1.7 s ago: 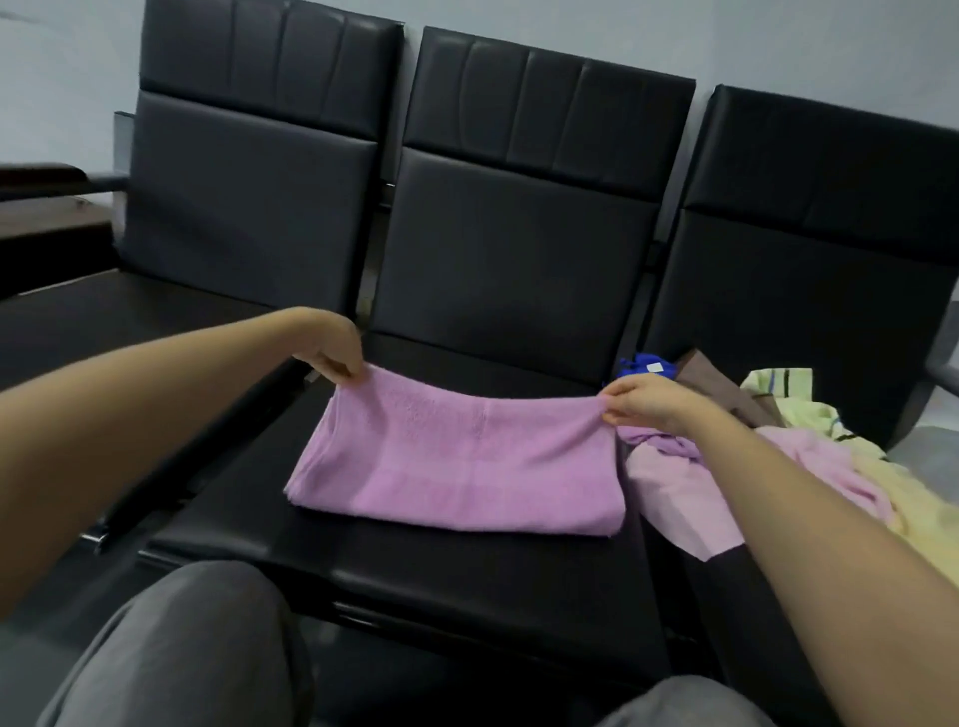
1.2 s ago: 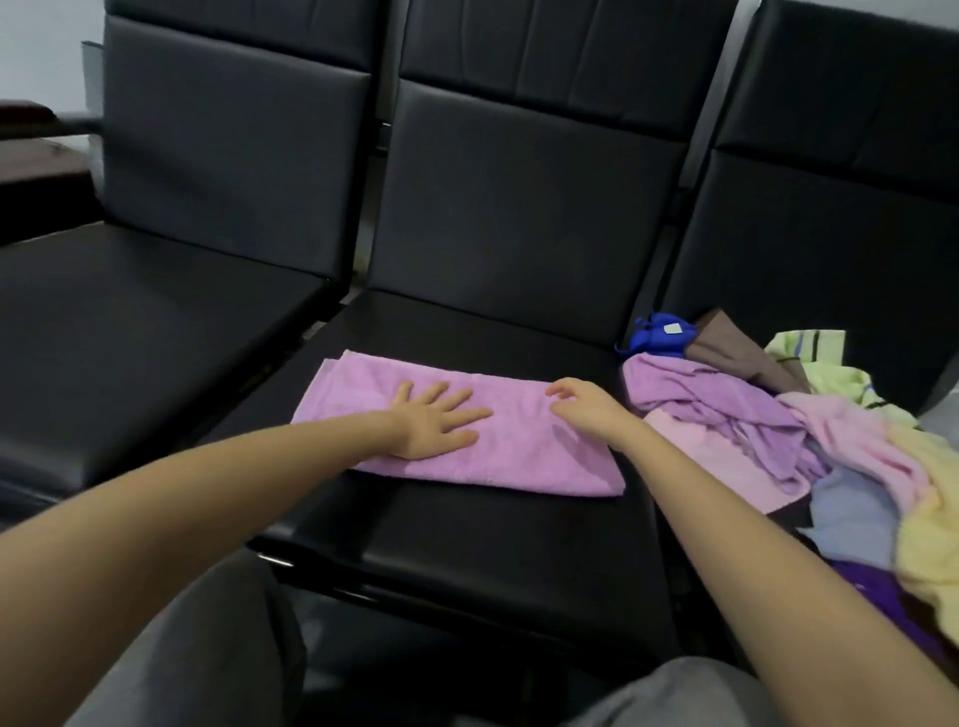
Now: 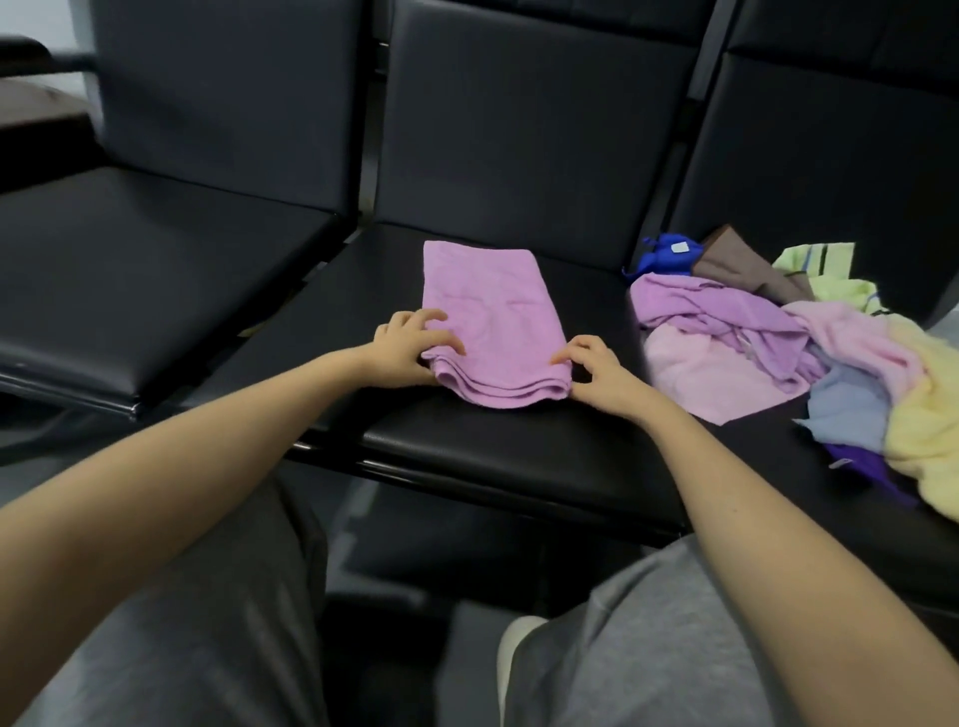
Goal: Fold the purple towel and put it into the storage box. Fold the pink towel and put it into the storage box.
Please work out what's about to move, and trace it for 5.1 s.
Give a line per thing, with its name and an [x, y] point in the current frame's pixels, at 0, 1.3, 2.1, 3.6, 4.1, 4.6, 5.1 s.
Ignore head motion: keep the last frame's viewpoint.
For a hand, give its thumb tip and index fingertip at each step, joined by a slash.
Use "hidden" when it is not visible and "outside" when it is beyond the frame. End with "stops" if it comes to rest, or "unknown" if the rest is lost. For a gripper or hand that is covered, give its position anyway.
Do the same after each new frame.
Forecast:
purple towel: [491, 322] [484, 340] [491, 342] outside outside outside outside
left hand: [445, 379]/[461, 345] [418, 305]/[397, 291] [455, 313]/[409, 307] outside/[946, 569] unknown
right hand: [562, 391]/[546, 368] [548, 330]/[548, 323] [533, 317]/[551, 329] outside outside [925, 659]/[931, 672] [808, 423]/[788, 419]

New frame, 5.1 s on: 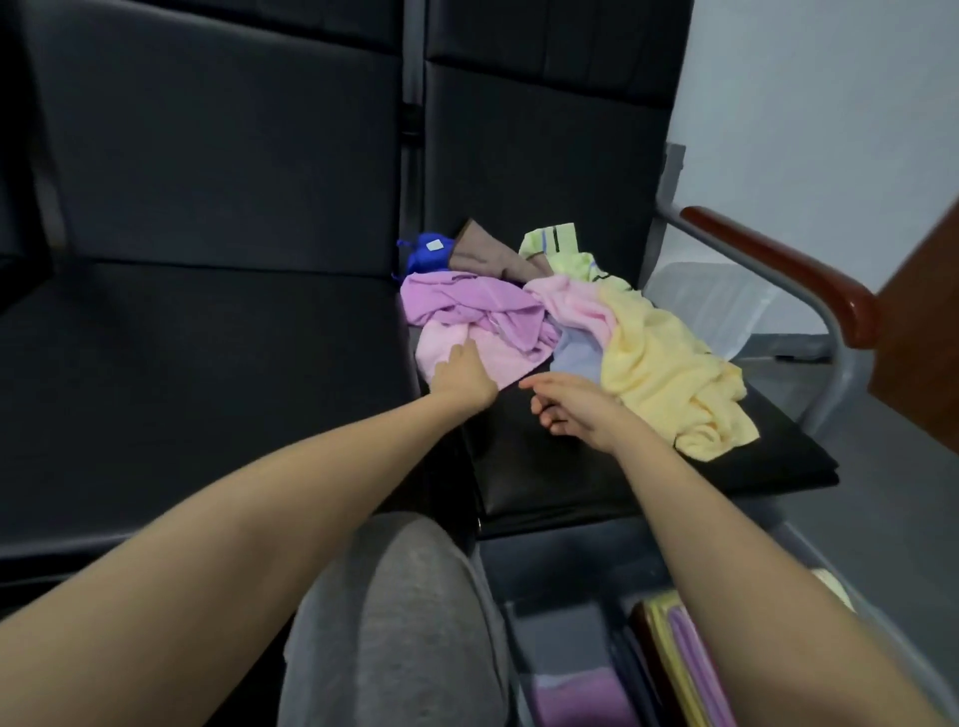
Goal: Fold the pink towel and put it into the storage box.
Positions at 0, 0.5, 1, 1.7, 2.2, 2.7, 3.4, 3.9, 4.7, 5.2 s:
light pink towel: [477, 354] [467, 355] [452, 361] [524, 381] [419, 355] [245, 335] [217, 295] [222, 395] [223, 363] [198, 392]
left hand: [488, 380]/[468, 345] [499, 357]/[499, 368] [524, 390]/[516, 349] [536, 362]/[537, 366] [428, 254]/[436, 275] [168, 231]/[174, 245] [47, 268]/[94, 274] [97, 379]/[99, 385] [210, 370]/[210, 347] [105, 380]/[144, 342]
right hand: [537, 387]/[520, 388] [531, 375]/[513, 379] [454, 332]/[451, 313] [513, 316]/[519, 309] [431, 249]/[422, 280] [385, 264]/[377, 272] [341, 267]/[325, 266] [332, 357]/[329, 361] [265, 344]/[267, 340] [286, 379]/[257, 342]

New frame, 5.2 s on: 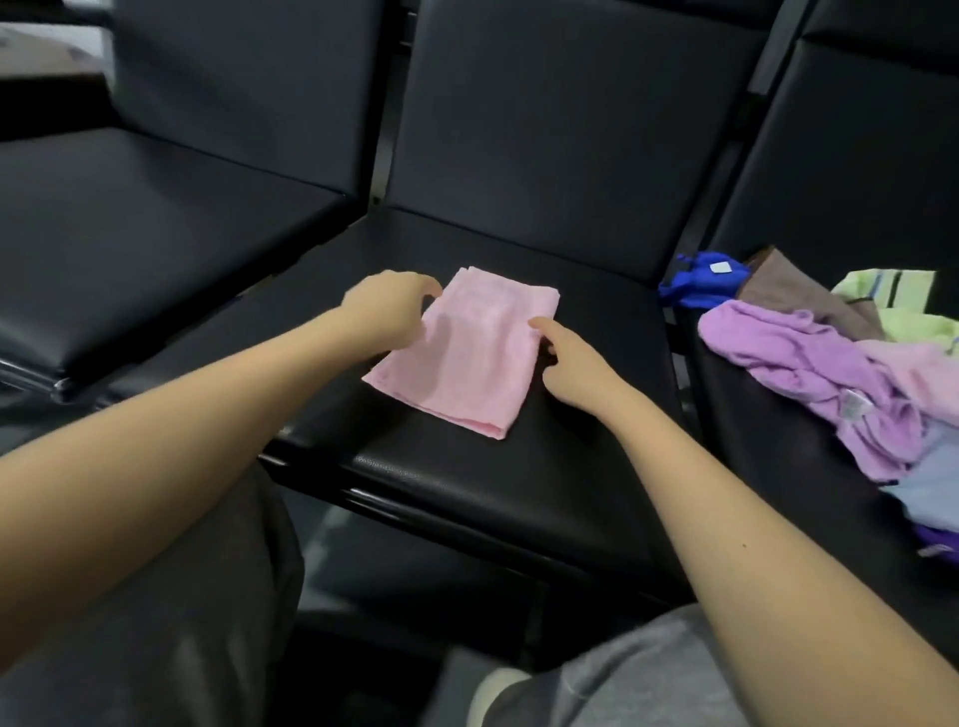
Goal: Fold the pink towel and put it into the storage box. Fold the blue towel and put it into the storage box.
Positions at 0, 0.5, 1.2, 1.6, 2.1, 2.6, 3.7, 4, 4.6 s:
light pink towel: [470, 351] [490, 345] [493, 347] [502, 349] [542, 350] [883, 469] outside outside hidden
left hand: [408, 315]/[441, 288] [454, 370]/[497, 357] [451, 304]/[451, 330] [465, 319]/[446, 298] [518, 328]/[520, 322] [841, 391]/[848, 402] outside outside [782, 346]/[791, 354]
right hand: [551, 365]/[531, 317] [524, 366]/[511, 377] [552, 324]/[548, 340] [533, 344]/[569, 348] [578, 347]/[582, 347] [896, 432]/[894, 428] outside outside [868, 364]/[842, 351]

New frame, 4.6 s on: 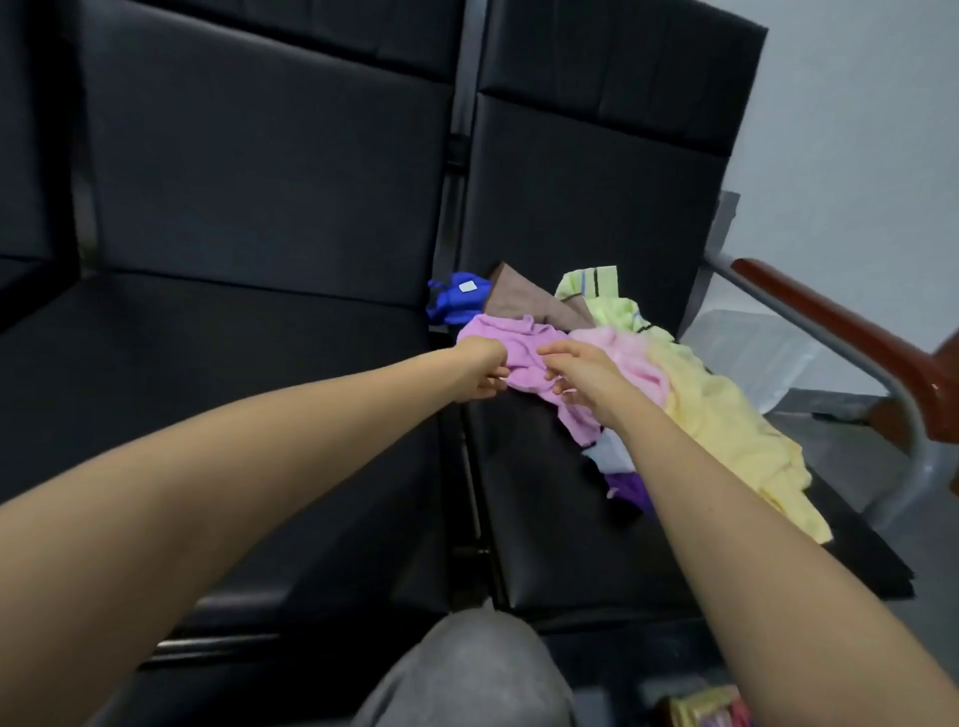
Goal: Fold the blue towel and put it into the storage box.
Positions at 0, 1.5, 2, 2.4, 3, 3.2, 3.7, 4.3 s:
blue towel: [458, 297] [449, 318] [455, 315] [437, 325] [344, 325] [294, 337] [224, 342] [205, 386]
brown towel: [530, 301] hidden [561, 302] [540, 340] [564, 335] stops
left hand: [497, 358]/[507, 362] [437, 283]/[451, 288] [421, 268]/[430, 277] [435, 260]/[444, 265] [298, 239]/[295, 221] [280, 251]/[260, 228] [212, 239]/[229, 248] [130, 204]/[112, 199]

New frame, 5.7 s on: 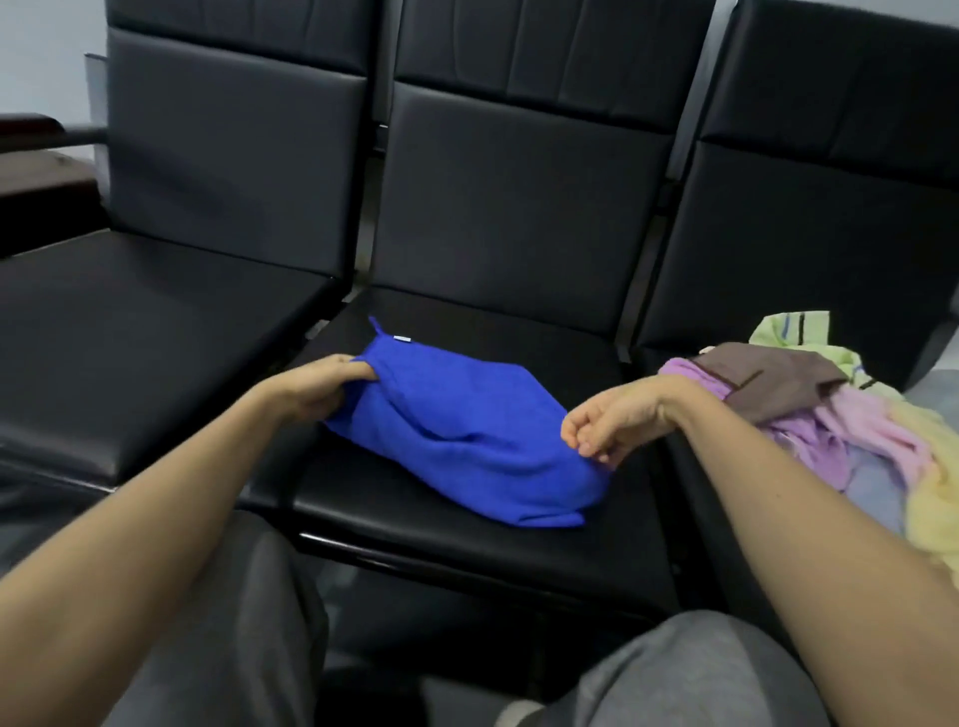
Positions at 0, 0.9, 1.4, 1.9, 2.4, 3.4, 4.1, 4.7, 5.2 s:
blue towel: [468, 427] [462, 428] [462, 427] [448, 432] [457, 410] [461, 422] [514, 298] [528, 324] [489, 409]
left hand: [390, 390]/[401, 397] [411, 439]/[412, 433] [377, 398]/[396, 397] [427, 390]/[387, 378] [373, 351]/[379, 349] [378, 363]/[379, 355] [406, 280]/[397, 276] [415, 283]/[406, 277] [411, 372]/[410, 370]
right hand: [581, 461]/[575, 447] [506, 444]/[501, 412] [516, 457]/[502, 442] [449, 446]/[477, 449] [555, 385]/[554, 395] [541, 405]/[542, 409] [629, 304]/[628, 295] [638, 320]/[630, 297] [591, 404]/[583, 414]

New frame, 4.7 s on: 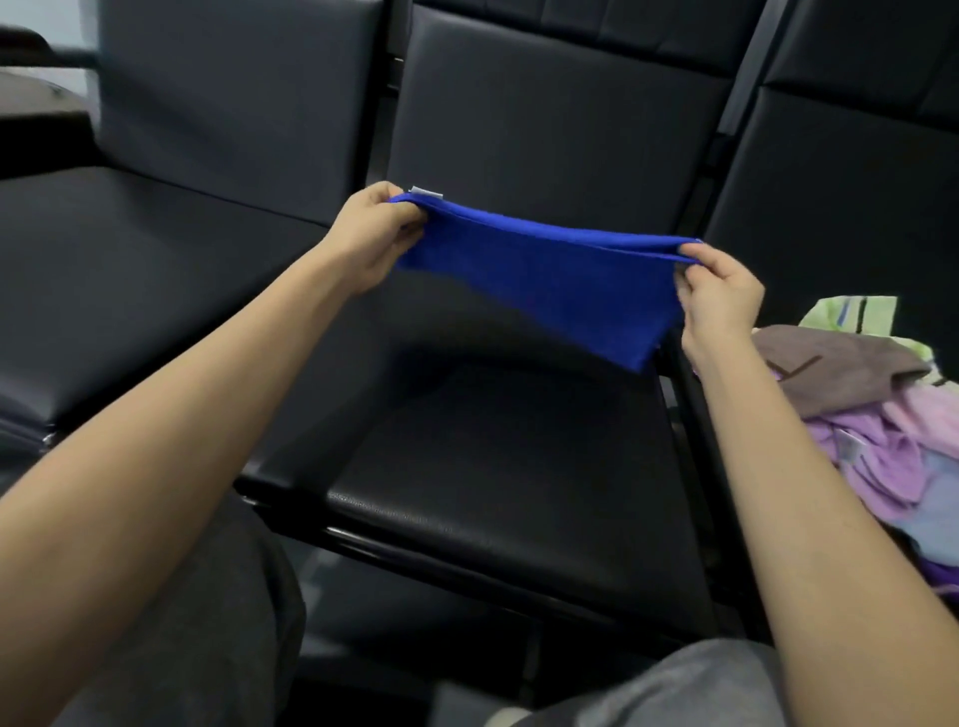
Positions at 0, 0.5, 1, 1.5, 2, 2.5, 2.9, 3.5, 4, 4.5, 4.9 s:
blue towel: [551, 277] [499, 376] [433, 325] [532, 386] [527, 368] [503, 375] [516, 383] [509, 359] [513, 399] [525, 393] [530, 410]
left hand: [420, 219]/[409, 208] [410, 326]/[410, 325] [433, 345]/[420, 322] [421, 365]/[444, 336] [517, 380]/[477, 386] [480, 321]/[477, 341] [506, 361]/[479, 353] [477, 317]/[472, 326] [470, 363]/[465, 378] [458, 352]/[453, 336] [501, 384]/[491, 384]
right hand: [683, 281]/[678, 249] [619, 378]/[609, 388] [609, 357]/[581, 367] [616, 391]/[568, 374] [606, 407]/[557, 382] [549, 450]/[519, 371] [465, 376]/[514, 346] [577, 377]/[557, 367] [574, 387]/[563, 381] [600, 382]/[616, 355] [559, 381]/[591, 387]

